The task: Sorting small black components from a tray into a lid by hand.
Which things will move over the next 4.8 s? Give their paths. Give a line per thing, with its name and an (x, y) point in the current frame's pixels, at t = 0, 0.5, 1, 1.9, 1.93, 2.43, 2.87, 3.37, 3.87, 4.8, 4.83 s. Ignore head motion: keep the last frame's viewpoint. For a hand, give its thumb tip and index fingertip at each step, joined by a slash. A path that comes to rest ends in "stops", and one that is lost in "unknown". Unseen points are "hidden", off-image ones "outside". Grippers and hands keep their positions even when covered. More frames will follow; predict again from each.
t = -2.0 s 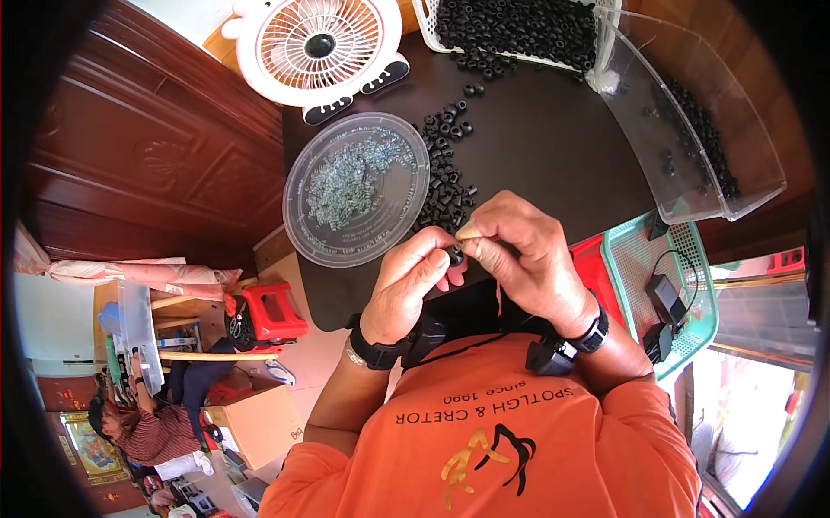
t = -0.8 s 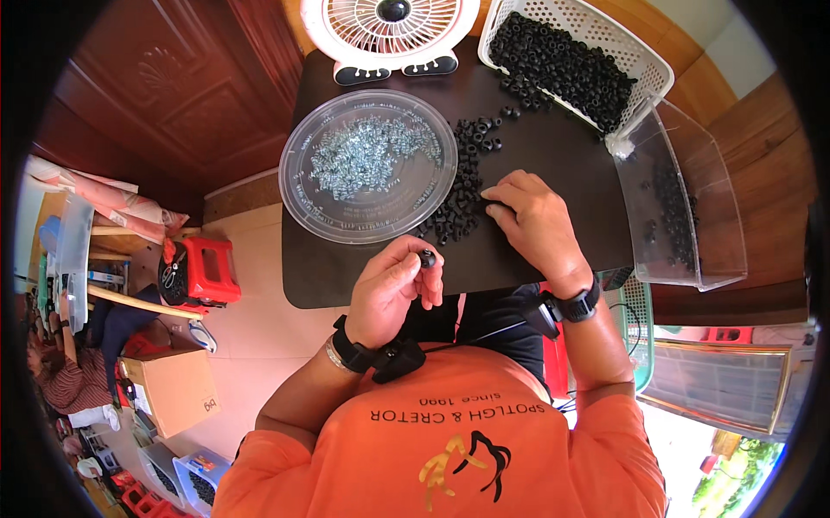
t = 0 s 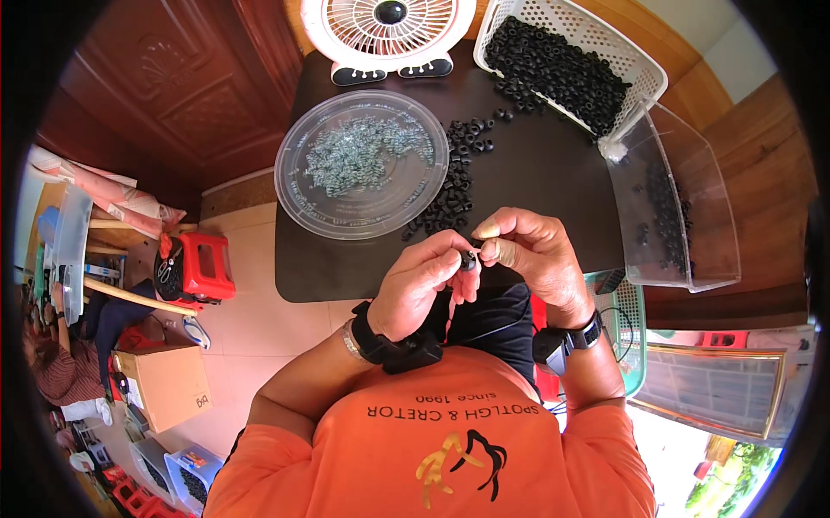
left hand: (456, 251)/(474, 263) (443, 244)/(463, 256) (441, 244)/(458, 252) (446, 244)/(462, 264) (445, 244)/(461, 264) (455, 247)/(471, 266) (460, 240)/(478, 256) (462, 245)/(483, 262) (459, 257)/(477, 276) (439, 253)/(458, 263) (439, 252)/(458, 262)
right hand: (486, 247)/(479, 236) (486, 231)/(472, 222) (476, 239)/(467, 238) (465, 266)/(461, 239) (462, 270)/(461, 240) (452, 277)/(465, 240) (459, 267)/(472, 236) (464, 266)/(484, 235) (462, 271)/(478, 249) (550, 164)/(549, 149) (538, 153)/(537, 140)

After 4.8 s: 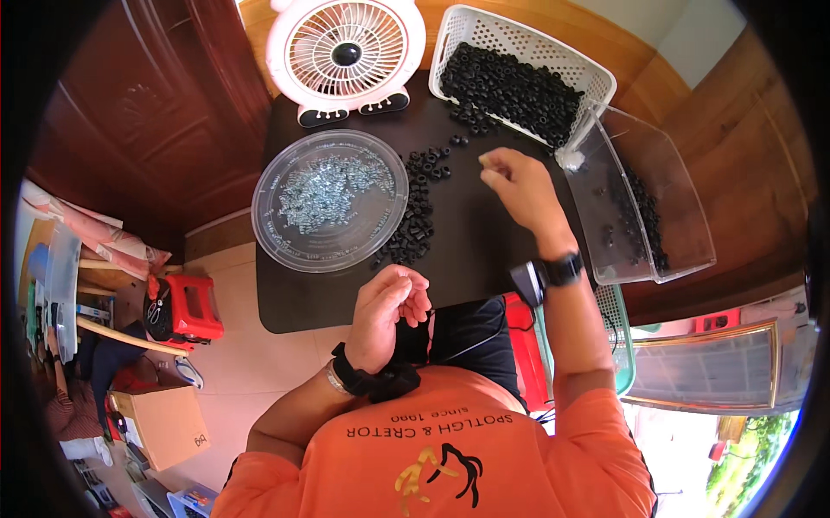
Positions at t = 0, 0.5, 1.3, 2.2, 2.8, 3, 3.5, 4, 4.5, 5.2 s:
black plastic barrel housing: hidden (463, 147) (410, 278) (365, 283) (351, 280) (351, 279) (370, 283) (392, 285) (397, 276) (399, 278)
left hand: (402, 278)/(423, 285) (407, 280)/(424, 285) (400, 274)/(415, 283) (357, 283)/(376, 282) (345, 283)/(361, 281) (346, 283)/(361, 280) (360, 285)/(380, 282) (388, 287)/(401, 288) (389, 277)/(402, 278) (393, 282)/(405, 281)
right hand: (492, 174)/(491, 161) (465, 152)/(466, 140) (412, 289)/(414, 269) (373, 283)/(365, 268) (361, 211)/(356, 210) (366, 209)/(355, 204) (382, 269)/(373, 266) (404, 292)/(396, 281) (463, 168)/(460, 157) (438, 193)/(432, 184)

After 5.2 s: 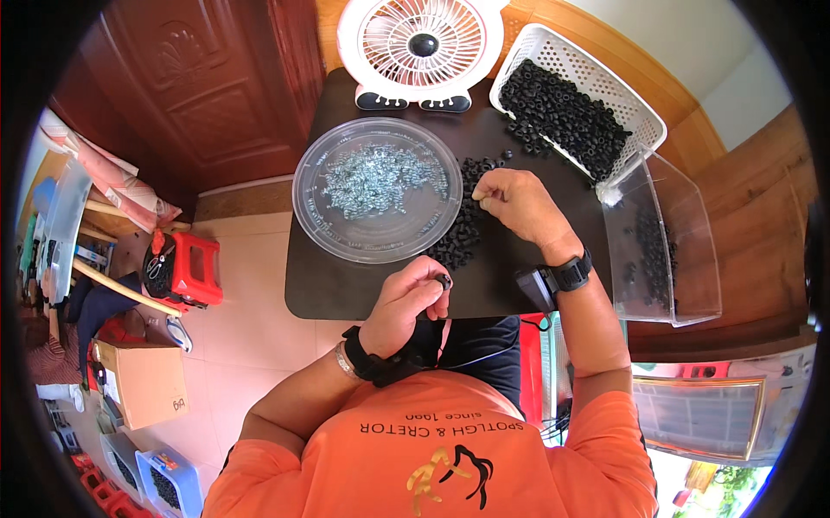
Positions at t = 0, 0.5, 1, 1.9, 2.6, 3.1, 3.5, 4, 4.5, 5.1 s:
black plastic barrel housing: (442, 281) (441, 282) (443, 282) (444, 283) (459, 293) (450, 290) (454, 283) stops
small black plastic plunger: hidden hidden hidden (497, 203) (487, 234) (477, 265) (478, 271) (470, 277) (466, 272) (479, 276)
left hand: (437, 284)/(447, 285) (437, 282)/(447, 286) (437, 283)/(447, 286) (437, 284)/(448, 287) (454, 291)/(462, 295) (445, 290)/(455, 293) (450, 284)/(456, 287) (457, 290)/(463, 294) stops
right hand: (487, 203)/(483, 193) (490, 209)/(483, 201) (491, 202)/(487, 198) (501, 206)/(497, 199) (477, 287)/(473, 278) (485, 266)/(478, 254) (488, 267)/(476, 260) (477, 280)/(467, 269) (479, 276)/(471, 264) (482, 281)/(477, 271)

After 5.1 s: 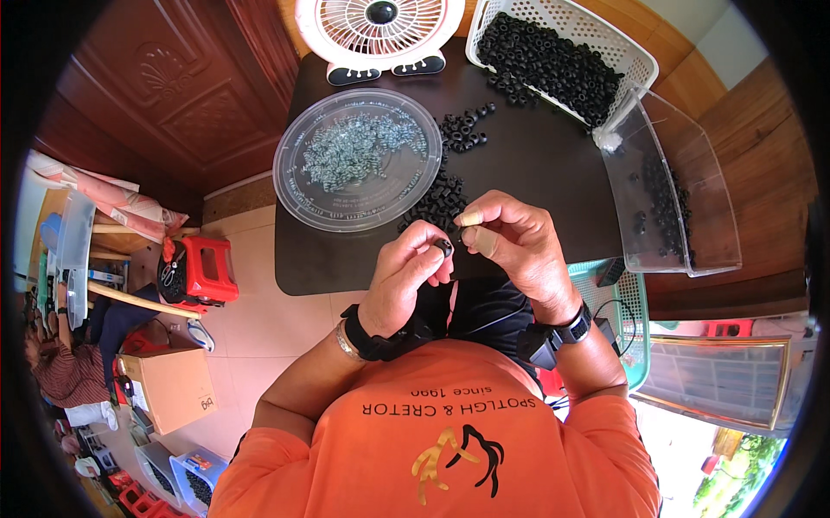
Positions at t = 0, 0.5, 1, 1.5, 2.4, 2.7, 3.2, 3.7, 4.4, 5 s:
black plastic barrel housing: (444, 247) (442, 246) (451, 248) (463, 250) (469, 262) (474, 266) hidden hidden hidden hidden
small black plastic plunger: (463, 232) (449, 239) (453, 237) (463, 241) (470, 250) (474, 255) hidden hidden hidden hidden
black plastic barrel housing: hidden hidden hidden hidden hidden hidden hidden hidden (486, 111) (454, 243)
left hand: (439, 249)/(447, 253) (441, 249)/(450, 249) (442, 250)/(453, 252) (452, 247)/(463, 254) (454, 251)/(477, 257) (459, 256)/(477, 264) (457, 256)/(469, 270) (428, 240)/(446, 252) (428, 241)/(442, 249) (442, 246)/(461, 240)
right hand: (467, 237)/(460, 227) (459, 249)/(454, 233) (450, 268)/(455, 227) (457, 265)/(467, 232) (455, 280)/(472, 238) (459, 278)/(476, 242) (457, 276)/(473, 251) (684, 172)/(707, 160) (494, 118)/(491, 107) (460, 254)/(447, 228)

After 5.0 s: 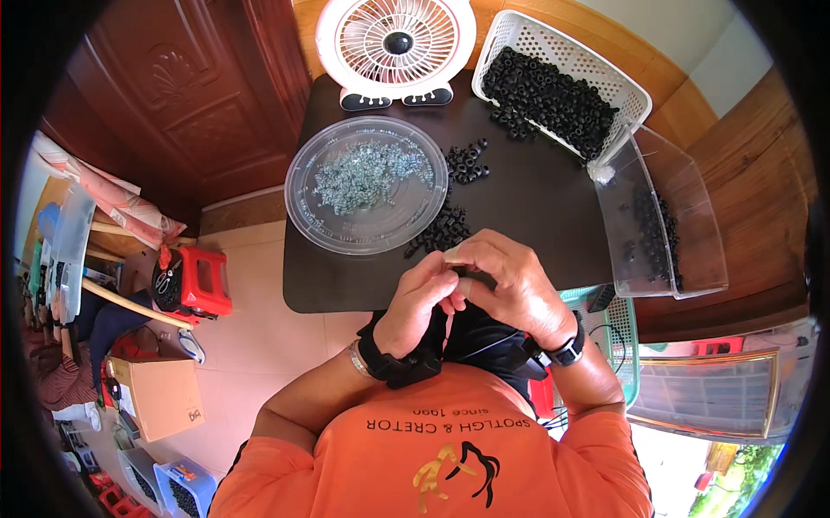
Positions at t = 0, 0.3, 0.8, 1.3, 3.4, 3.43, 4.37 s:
black plastic barrel housing: (458, 269) (448, 275) (388, 265) (386, 265) (430, 264) stops
left hand: (447, 271)/(464, 267) (439, 274)/(456, 272) (381, 265)/(396, 267) (382, 271)/(394, 265) (424, 266)/(435, 267) stops
right hand: (464, 279)/(453, 255) (455, 287)/(447, 264) (412, 221)/(409, 213) (401, 197)/(391, 190) (479, 232)/(479, 222) (476, 233)/(475, 222) (500, 210)/(504, 206)

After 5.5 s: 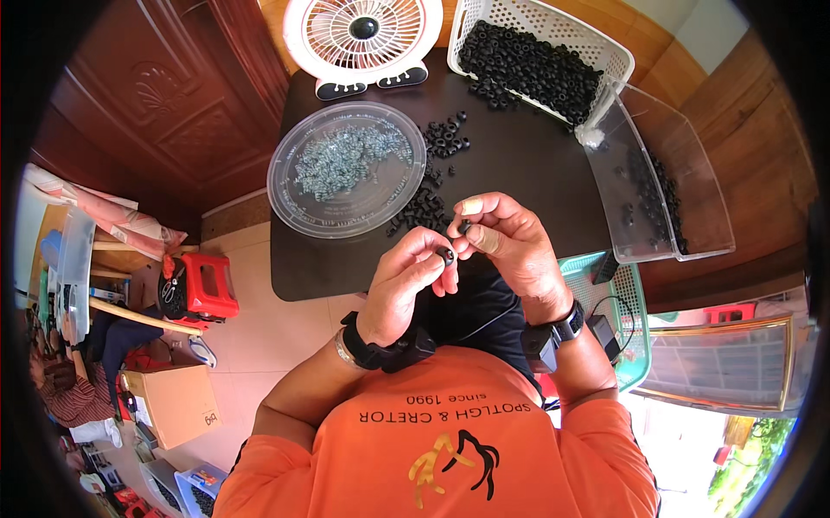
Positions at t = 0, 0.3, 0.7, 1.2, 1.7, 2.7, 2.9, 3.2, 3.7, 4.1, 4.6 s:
black plastic barrel housing: (445, 255) (440, 255) (434, 250) (438, 248) (440, 254) (460, 246) (468, 259) (473, 259) (478, 270) (475, 278) (480, 281)
small black plastic plunger: (463, 227) (460, 224) (458, 228) (455, 239) (447, 249) (465, 240) (468, 249) hidden hidden hidden hidden
left hand: (439, 254)/(451, 255) (434, 254)/(448, 256) (426, 249)/(439, 251) (432, 250)/(442, 251) (438, 254)/(443, 259) (451, 245)/(465, 250) (458, 249)/(468, 265) (464, 248)/(481, 260) (463, 261)/(483, 285) (467, 267)/(481, 289) (471, 268)/(488, 282)
right hand: (474, 224)/(460, 208) (468, 225)/(455, 210) (469, 221)/(459, 215) (463, 228)/(453, 231) (455, 248)/(450, 246) (454, 265)/(471, 228) (461, 273)/(477, 236) (459, 274)/(476, 241) (464, 284)/(483, 251) (461, 285)/(477, 257) (463, 291)/(485, 260)

